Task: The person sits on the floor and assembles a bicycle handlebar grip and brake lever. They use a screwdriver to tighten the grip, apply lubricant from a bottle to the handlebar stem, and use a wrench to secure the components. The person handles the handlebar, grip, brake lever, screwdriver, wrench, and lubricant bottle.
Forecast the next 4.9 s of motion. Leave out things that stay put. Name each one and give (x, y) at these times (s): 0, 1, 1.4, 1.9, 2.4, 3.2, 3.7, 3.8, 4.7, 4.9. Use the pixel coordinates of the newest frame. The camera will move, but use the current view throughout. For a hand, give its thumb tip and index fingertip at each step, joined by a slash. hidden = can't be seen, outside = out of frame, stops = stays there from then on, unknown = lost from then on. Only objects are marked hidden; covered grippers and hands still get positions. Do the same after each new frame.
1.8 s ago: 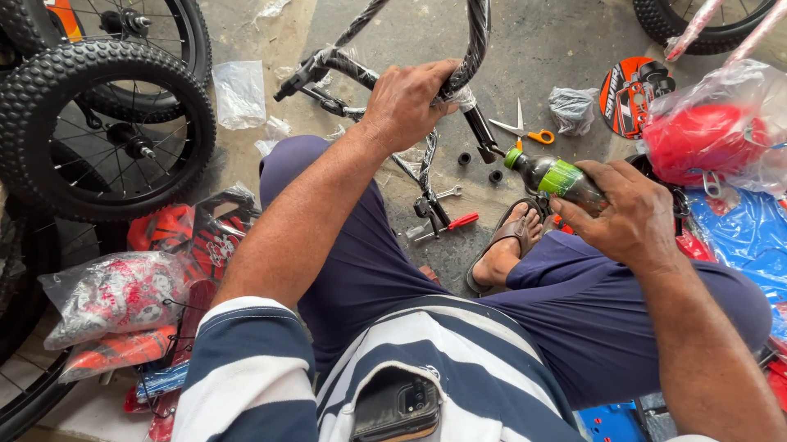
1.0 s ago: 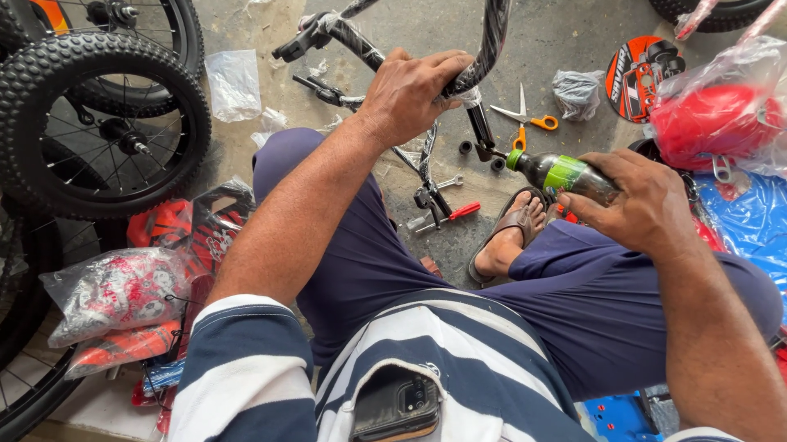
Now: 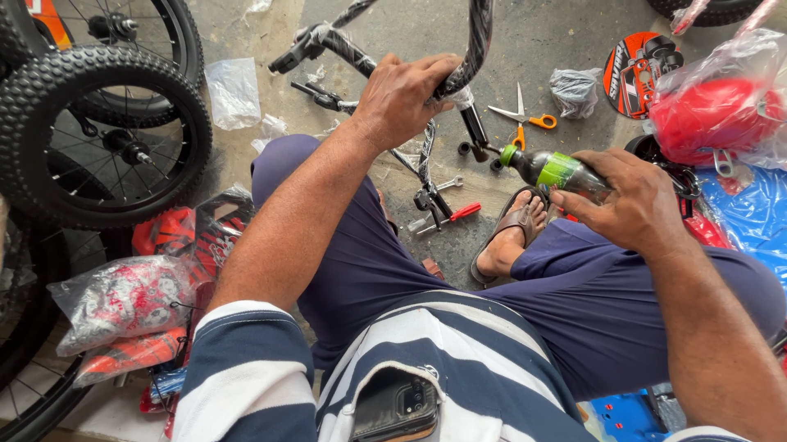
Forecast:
plastic-wrapped handlebar with pink grips: (434, 83) (521, 76) (536, 100) stops
plastic-wrapped black handlebar with brake levers: (414, 153) (414, 153) (414, 153) (420, 96) (413, 107) (374, 117) (379, 130) (378, 136) (365, 139) (365, 139)
lubricant bottle with green label: (559, 173) outside (746, 104) (615, 146) (619, 141) stops
orange-red handlebar grip in plastic wrap: hidden (580, 178) (580, 178) (580, 178) (580, 178) (580, 178) (580, 178) (573, 183) (533, 168) (507, 166)
left hand: (451, 106)/(461, 65) (538, 93)/(519, 85) (466, 109)/(457, 101) (414, 178)/(398, 156) (421, 175)/(404, 156) (393, 134)/(367, 132) (407, 150)/(387, 146) (414, 141)/(398, 146) (527, 161)/(519, 174) (510, 157)/(496, 170)
right hand: (556, 199)/(576, 161) (743, 192)/outside (651, 166)/(690, 143) (571, 166)/(603, 155) (552, 218)/(579, 202) (578, 259)/(594, 242) (564, 218)/(571, 203) (559, 217)/(557, 195) (537, 201)/(535, 187) (552, 190)/(557, 172)

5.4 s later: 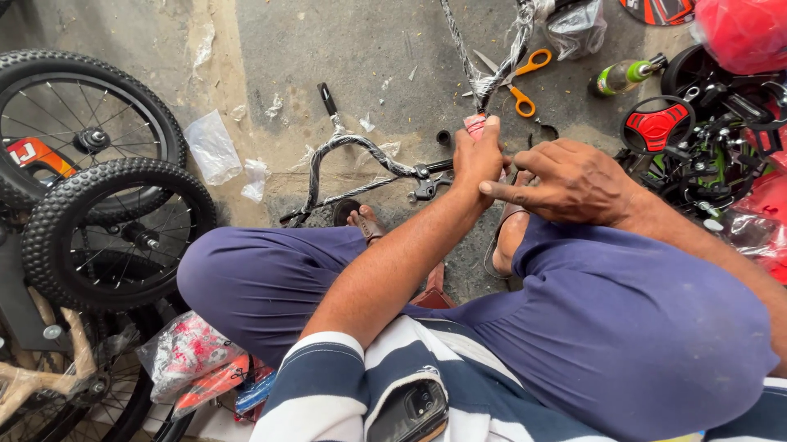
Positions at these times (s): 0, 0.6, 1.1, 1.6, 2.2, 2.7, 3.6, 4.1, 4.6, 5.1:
lubricant bottle with green label: (619, 79) (619, 79) (629, 72) (606, 229) (435, 271) (433, 252) (455, 227) (458, 219) (466, 211) (477, 203)
orange-red handlebar grip in plastic wrap: (482, 144) (466, 133) (470, 138) (395, 209) (393, 208) (396, 196) (406, 189) stops
left hand: (494, 118)/(485, 136) (470, 108)/(470, 119) (477, 105)/(477, 120) (433, 202)/(406, 170) (424, 194)/(410, 175) (426, 191)/(416, 157) (419, 179)/(424, 153) (410, 157)/(418, 150) (416, 160)/(415, 159) (417, 173)/(423, 150)
right hand: (523, 192)/(478, 191) (592, 117)/(629, 98) (605, 90)/(636, 66) (630, 191)/(662, 121) (509, 202)/(471, 176) (480, 190)/(465, 165) (481, 188)/(468, 164) (479, 191)/(466, 167) (479, 191)/(466, 167) (483, 185)/(469, 165)

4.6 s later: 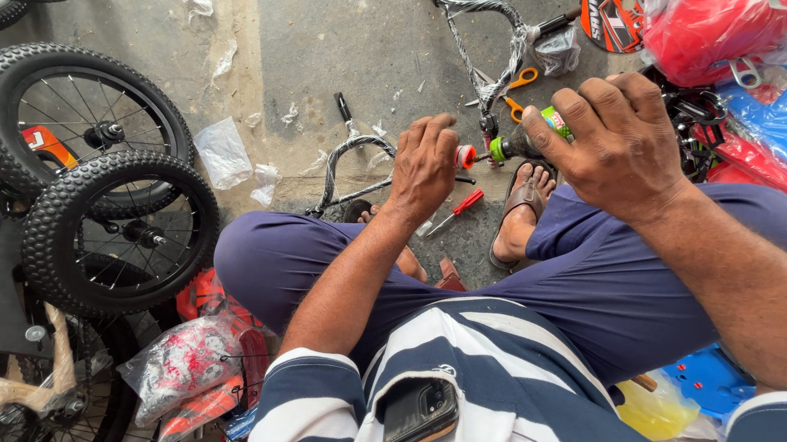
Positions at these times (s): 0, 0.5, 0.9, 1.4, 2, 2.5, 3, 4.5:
plastic-wrapped black handlebar with brake levers: (359, 145) (359, 145) (359, 145) (359, 145) (359, 145) (359, 145) (372, 148) (395, 183)
lubricant bottle with green label: (550, 131) (554, 130) (554, 145) (700, 39) (603, 102) (595, 102) stops
orange-red handlebar grip in plastic wrap: (450, 157) (454, 154) (451, 159) (438, 155) (424, 126) (546, 126) (575, 105) (571, 246)
left hand: (451, 145)/(451, 141) (451, 157)/(464, 128) (461, 147)/(455, 136) (460, 155)/(443, 134) (437, 115)/(426, 117) (570, 134)/(551, 113) (430, 172)/(433, 145) (445, 210)/(439, 211)
right hand: (546, 130)/(533, 109) (550, 125)/(537, 106) (552, 156)/(533, 112) (659, 80)/(701, 35) (592, 131)/(625, 101) (596, 195)/(609, 106) (561, 131)/(573, 77) (553, 236)/(544, 218)

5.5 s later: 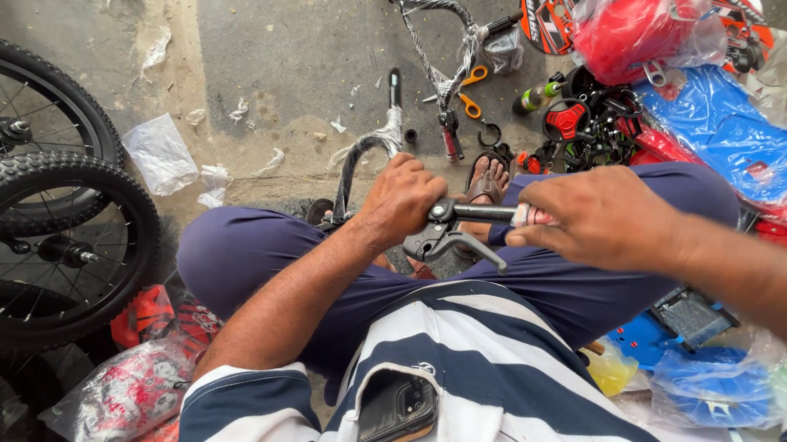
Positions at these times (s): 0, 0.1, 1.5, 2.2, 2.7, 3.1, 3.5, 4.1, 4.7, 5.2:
orange-red handlebar grip in plastic wrap: (553, 217) (554, 218) (548, 226) (549, 233) (549, 227) (550, 218) (564, 209) (555, 207) (557, 248) (563, 248)
left hand: (442, 194)/(431, 197) (441, 195)/(433, 198) (458, 203)/(434, 205) (459, 205)/(435, 209) (458, 204)/(434, 209) (459, 199)/(435, 206) (460, 195)/(437, 200) (458, 192)/(435, 199) (467, 214)/(450, 216) (466, 215)/(452, 217)
right hand: (507, 235)/(529, 203) (508, 240)/(528, 207) (518, 253)/(528, 222) (535, 224)/(545, 217) (512, 249)/(527, 225) (526, 235)/(535, 193) (730, 149)/(564, 159) (552, 228)/(559, 177) (534, 245)/(544, 237) (522, 271)/(544, 254)

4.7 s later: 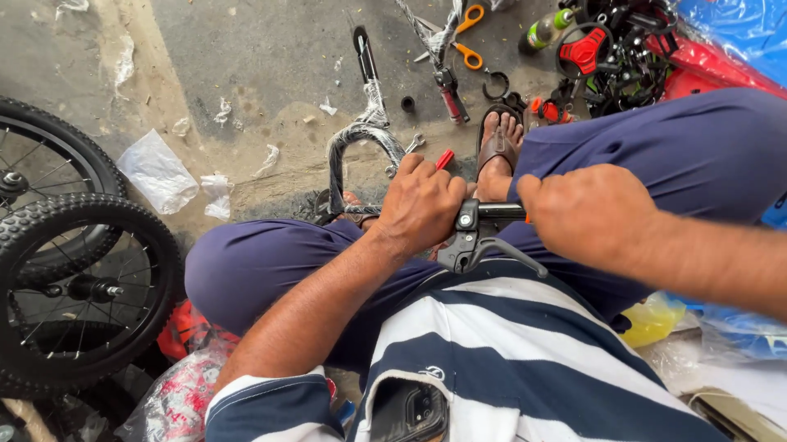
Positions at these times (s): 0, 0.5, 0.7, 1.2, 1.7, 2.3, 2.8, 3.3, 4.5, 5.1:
plastic-wrapped black handlebar with brake levers: (375, 150) (372, 150) (373, 152) (373, 144) (348, 140) (356, 146) (360, 147) (362, 149) (381, 152) (384, 151)
orange-red handlebar grip in plastic wrap: (569, 214) (575, 213) (568, 209) (585, 204) (570, 160) (566, 171) (567, 187) (571, 190) (521, 211) (513, 214)
left hand: (465, 190)/(447, 196) (465, 192)/(451, 196) (461, 185)/(449, 191) (452, 183)/(446, 186) (437, 158)/(414, 170) (444, 167)/(422, 178) (450, 179)/(428, 188) (446, 185)/(430, 189) (451, 199)/(449, 194) (451, 197)/(445, 198)
right hand: (544, 214)/(553, 203) (531, 244)/(556, 221) (533, 216)/(542, 196) (555, 230)/(566, 204) (551, 187)/(546, 148) (533, 190)/(532, 156) (533, 201)/(542, 170) (540, 207)/(536, 171) (492, 235)/(502, 214) (487, 237)/(476, 195)

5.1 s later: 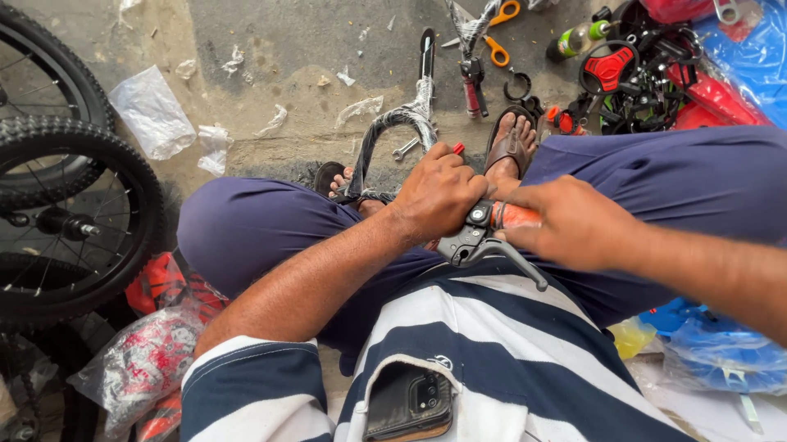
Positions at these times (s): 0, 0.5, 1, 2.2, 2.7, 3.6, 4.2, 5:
plastic-wrapped black handlebar with brake levers: (412, 136) (414, 169) (445, 156) (422, 233) (434, 201) (429, 232) (429, 226) (439, 235)
orange-red handlebar grip in plastic wrap: (535, 221) (527, 117) outside (556, 95) (580, 125) (607, 187) (608, 215) (621, 205)
left hand: (471, 195)/(466, 195) (486, 150)/(472, 129) outside/(516, 13) (482, 182)/(461, 147) (484, 188)/(475, 167) (534, 226)/(526, 190) (541, 246)/(540, 213) (536, 227)/(539, 212)
right hand: (506, 239)/(499, 197) (581, 105)/(561, 82) (473, 87)/(514, 21) (472, 240)/(470, 212) (492, 191)/(464, 87) (628, 184)/(613, 166) (577, 238)/(576, 214) (650, 226)/(572, 145)

